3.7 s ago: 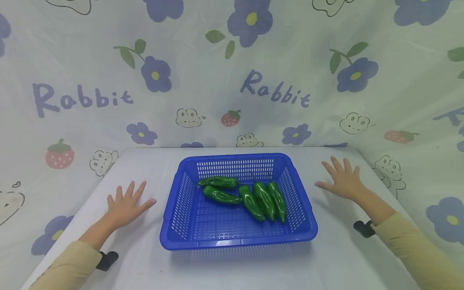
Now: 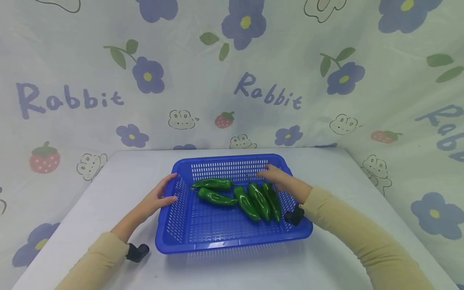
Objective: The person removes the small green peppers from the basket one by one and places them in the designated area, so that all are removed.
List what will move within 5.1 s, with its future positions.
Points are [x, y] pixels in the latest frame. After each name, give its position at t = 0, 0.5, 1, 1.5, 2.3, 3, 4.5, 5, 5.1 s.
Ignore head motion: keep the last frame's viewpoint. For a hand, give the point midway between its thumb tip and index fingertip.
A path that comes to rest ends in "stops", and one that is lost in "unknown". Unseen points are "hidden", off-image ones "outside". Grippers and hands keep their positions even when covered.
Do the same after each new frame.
small green pepper: [273, 201] [271, 208] [270, 214] [270, 216] [269, 215] [267, 210] [298, 168] [308, 169] [308, 170]
right hand: [254, 172] [250, 184] [246, 194] [249, 204] [249, 206] [247, 197] [286, 153] [297, 155] [297, 156]

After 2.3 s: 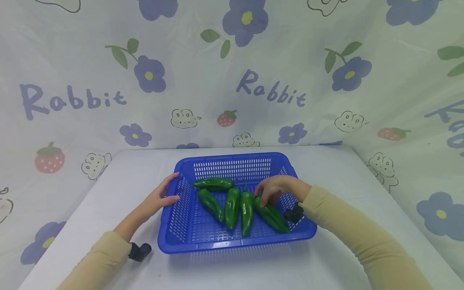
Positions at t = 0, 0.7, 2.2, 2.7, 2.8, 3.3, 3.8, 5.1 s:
small green pepper: [272, 215] [269, 210] [302, 167] [312, 168] [312, 169] [309, 180] [308, 178] [316, 181]
right hand: [251, 205] [250, 197] [289, 152] [301, 153] [301, 155] [299, 166] [301, 163] [306, 167]

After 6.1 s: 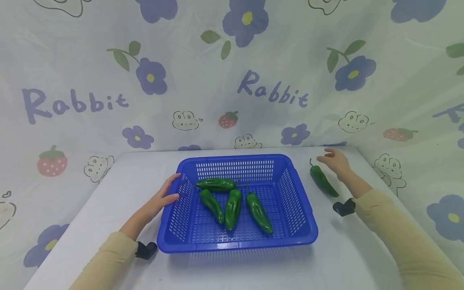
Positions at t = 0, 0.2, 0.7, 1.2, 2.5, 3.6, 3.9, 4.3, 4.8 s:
small green pepper: [259, 213] [259, 213] [259, 213] [259, 213] [259, 213] [259, 215] [259, 215] [260, 214] [259, 203]
right hand: [316, 153] [314, 151] [299, 144] [277, 145] [238, 186] [240, 202] [241, 204] [242, 202] [243, 189]

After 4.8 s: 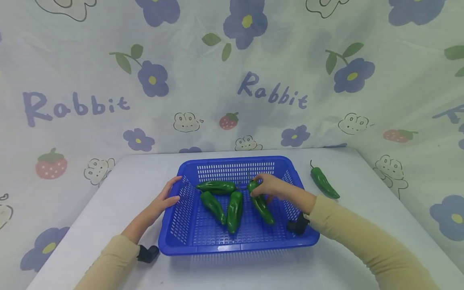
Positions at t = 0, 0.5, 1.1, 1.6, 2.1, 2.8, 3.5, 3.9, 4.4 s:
small green pepper: [260, 204] [262, 189] [283, 171] [302, 167] [316, 159] [328, 155] [331, 163] [333, 169] [330, 176]
right hand: [244, 190] [249, 173] [271, 156] [289, 150] [304, 142] [319, 139] [323, 150] [322, 156] [320, 164]

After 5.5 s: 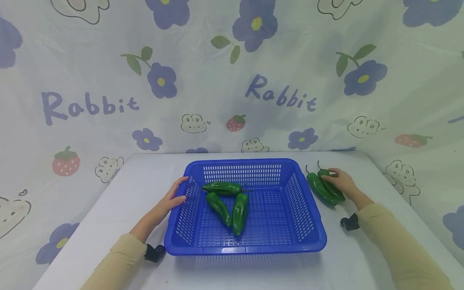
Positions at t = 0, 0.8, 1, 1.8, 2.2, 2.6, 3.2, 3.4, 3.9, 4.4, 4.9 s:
right hand: [320, 173] [322, 175] [323, 176] [328, 164] [326, 153] [312, 147] [290, 144] [280, 148] [260, 165] [246, 182] [238, 192]

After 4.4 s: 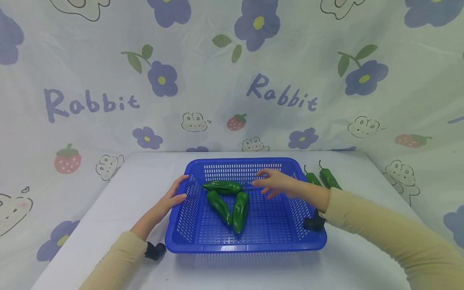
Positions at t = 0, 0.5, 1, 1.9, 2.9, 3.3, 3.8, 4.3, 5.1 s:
small green pepper: [240, 213] [240, 213] [239, 213] [238, 213] [256, 214] [265, 211] [270, 193] [290, 172] [328, 160]
right hand: [247, 181] [239, 191] [235, 197] [231, 201] [240, 203] [249, 199] [256, 179] [276, 156] [313, 143]

